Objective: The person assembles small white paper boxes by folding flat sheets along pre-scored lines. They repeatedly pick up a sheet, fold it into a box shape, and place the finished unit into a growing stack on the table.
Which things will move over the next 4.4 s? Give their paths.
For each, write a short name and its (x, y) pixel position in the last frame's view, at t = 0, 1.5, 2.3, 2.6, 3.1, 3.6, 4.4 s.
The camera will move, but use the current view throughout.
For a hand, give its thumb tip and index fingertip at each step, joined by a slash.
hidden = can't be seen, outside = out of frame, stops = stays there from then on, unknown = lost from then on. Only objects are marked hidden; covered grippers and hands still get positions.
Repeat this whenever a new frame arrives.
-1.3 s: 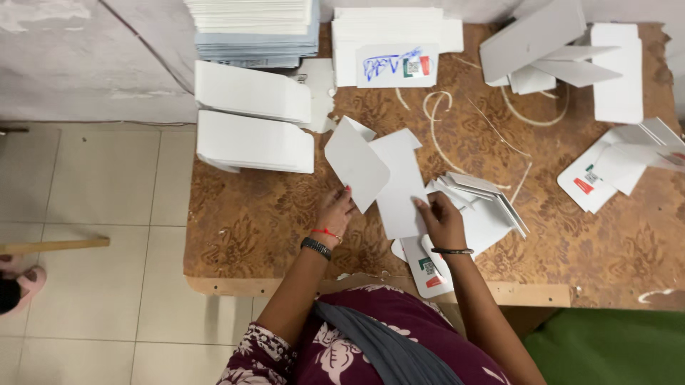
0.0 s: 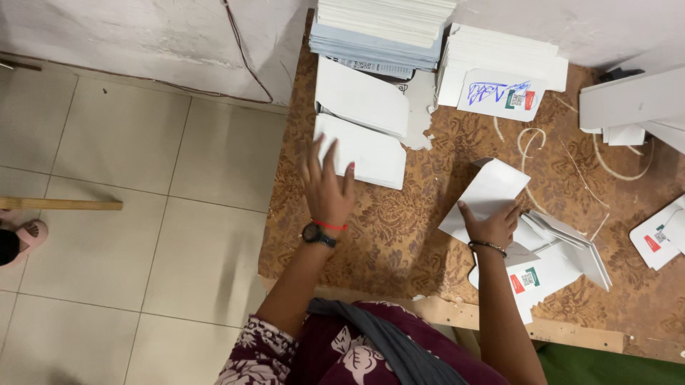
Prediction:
folded white card: (485, 199) (365, 102) (363, 96) stops
folded white card: hidden hidden hidden (571, 230) (509, 206) (560, 164) (294, 145)
left hand: (355, 164)/(337, 144) (337, 105)/(324, 70) (346, 131)/(324, 91) (345, 131)/(324, 89) (345, 132)/(323, 90) (345, 132)/(323, 96) (318, 176)/(301, 104)
right hand: (459, 206)/(518, 201) (353, 131)/(355, 79) (609, 259)/(588, 266) (553, 212)/(536, 212) (480, 184)/(481, 182) (546, 180)/(560, 169) (356, 192)/(362, 170)

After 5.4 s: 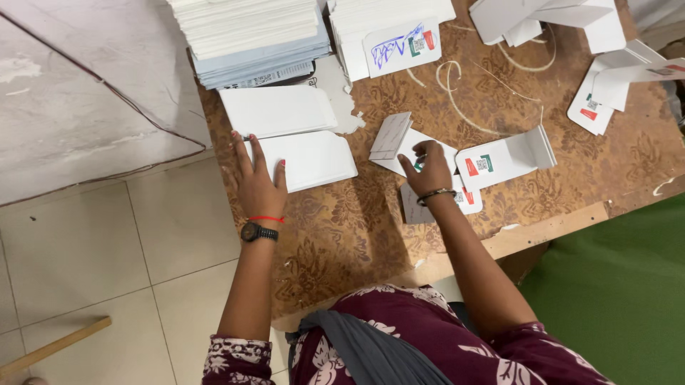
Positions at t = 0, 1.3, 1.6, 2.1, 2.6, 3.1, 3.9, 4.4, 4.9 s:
folded white card: (441, 200) (306, 154) (260, 106) (280, 110) (284, 112) (278, 112) stops
folded white card: (401, 144) (401, 144) (401, 144) (401, 144) (401, 144) (401, 144) (417, 149) (413, 213) (289, 200)
left hand: (283, 162)/(252, 136) (266, 178)/(277, 171) (212, 132)/(226, 130) (263, 117)/(232, 94) (295, 138)/(232, 97) (288, 132)/(231, 96) (331, 182)/(304, 152) (386, 218)/(362, 170) (273, 199)/(288, 176)
right hand: (400, 160)/(418, 151) (328, 187)/(323, 110) (282, 150)/(259, 93) (297, 141)/(281, 103) (260, 109)/(260, 92) (294, 138)/(289, 105) (400, 156)/(404, 163) (432, 192)/(429, 184) (329, 221)/(337, 135)

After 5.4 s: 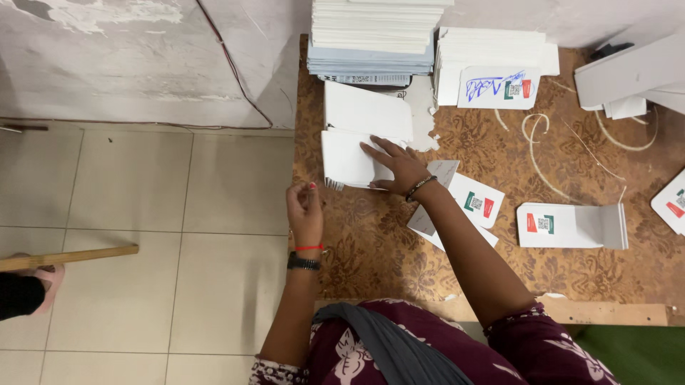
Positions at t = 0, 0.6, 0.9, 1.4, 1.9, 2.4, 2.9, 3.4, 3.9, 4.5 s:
folded white card: (469, 195) (463, 187) (465, 178) (470, 185) (415, 149) (340, 92) (362, 113) (361, 104) stops
folded white card: (444, 228) (444, 228) (444, 228) (444, 228) (444, 228) (444, 228) (444, 228) (446, 222) (446, 218) (401, 206)
left hand: (314, 186)/(310, 184) (362, 177)/(336, 140) (415, 190)/(405, 144) (461, 185)/(460, 175) (365, 156)/(379, 148) (290, 89)/(304, 99) (333, 123)/(316, 99) (361, 187)/(344, 153) (410, 235)/(405, 195) (353, 201)/(368, 196)
right hand: (372, 191)/(363, 145) (448, 191)/(459, 190) (460, 182)/(466, 180) (500, 175)/(505, 165) (409, 188)/(461, 107) (349, 145)/(348, 72) (372, 141)/(377, 104) (445, 240)/(467, 190) (433, 215)/(433, 223) (422, 257)/(449, 185)

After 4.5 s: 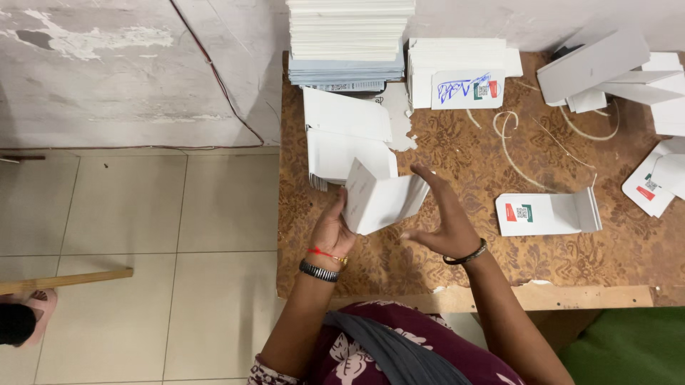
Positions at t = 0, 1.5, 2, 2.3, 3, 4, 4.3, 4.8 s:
folded white card: (383, 197) (352, 152) (357, 159) stops
bunch of folded QR cards: (547, 213) (547, 213) (547, 213) (564, 204) (498, 207) (459, 216) (468, 213) (535, 200)
folded QR card with pink scribble: hidden hidden outside outside outside outside outside (604, 206)
left hand: (338, 192)/(353, 188) (348, 172)/(305, 128) (344, 178)/(299, 130) (355, 172)/(310, 127) (535, 211)/(506, 169) (443, 214)/(428, 217) (452, 206)/(426, 211) (532, 180)/(523, 153)
right hand: (402, 236)/(422, 169) (355, 186)/(359, 143) (415, 191)/(426, 171) (563, 211)/(589, 199) (546, 207)/(544, 224) (600, 186)/(590, 192) outside (640, 185)/(627, 181)

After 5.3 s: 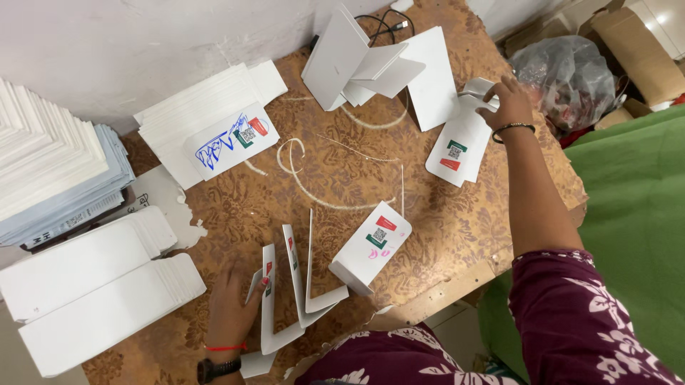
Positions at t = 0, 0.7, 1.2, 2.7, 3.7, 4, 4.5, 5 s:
bunch of folded QR cards: (288, 288) (270, 302) stops
bunch of short-flap QR cards: (462, 137) (369, 238) (357, 255) stops
folded white card: (430, 80) (430, 80) (430, 80) (225, 252) outside outside outside outside
large folded white card: (335, 58) (335, 58) (335, 58) (344, 186) (200, 257) stops
left hand: (264, 280)/(239, 263) (259, 285)/(241, 257) (275, 250)/(256, 216) (291, 249)/(257, 193) outside outside outside (38, 302)/(5, 282)
right hand: (480, 112)/(489, 99) (392, 209)/(395, 203) (435, 84)/(439, 74) (348, 183)/(357, 188) outside/(34, 371) (22, 356)/outside (96, 285)/(52, 262) (162, 250)/(157, 234)

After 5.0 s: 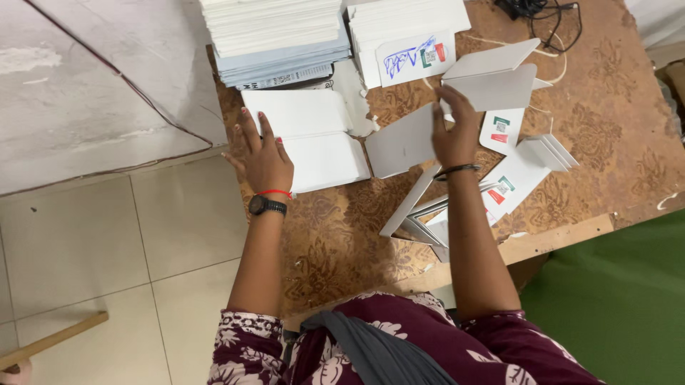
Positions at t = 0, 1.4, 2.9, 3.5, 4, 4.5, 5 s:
large folded white card: (405, 142) (285, 148) (313, 163) stops
folded white card: hidden (402, 144) (421, 141) (430, 139) (346, 93) (281, 108) (287, 110)
left hand: (278, 140)/(261, 114) (267, 187)/(235, 149) (279, 163)/(256, 138) (277, 163)/(250, 138) (278, 161)/(243, 142) (278, 156)/(240, 138) (284, 160)/(248, 137)
right hand: (435, 105)/(438, 89) (340, 145)/(332, 149) (426, 135)/(452, 112) (428, 168)/(416, 119) (351, 134)/(352, 50) (257, 147)/(240, 84) (259, 140)/(255, 89)

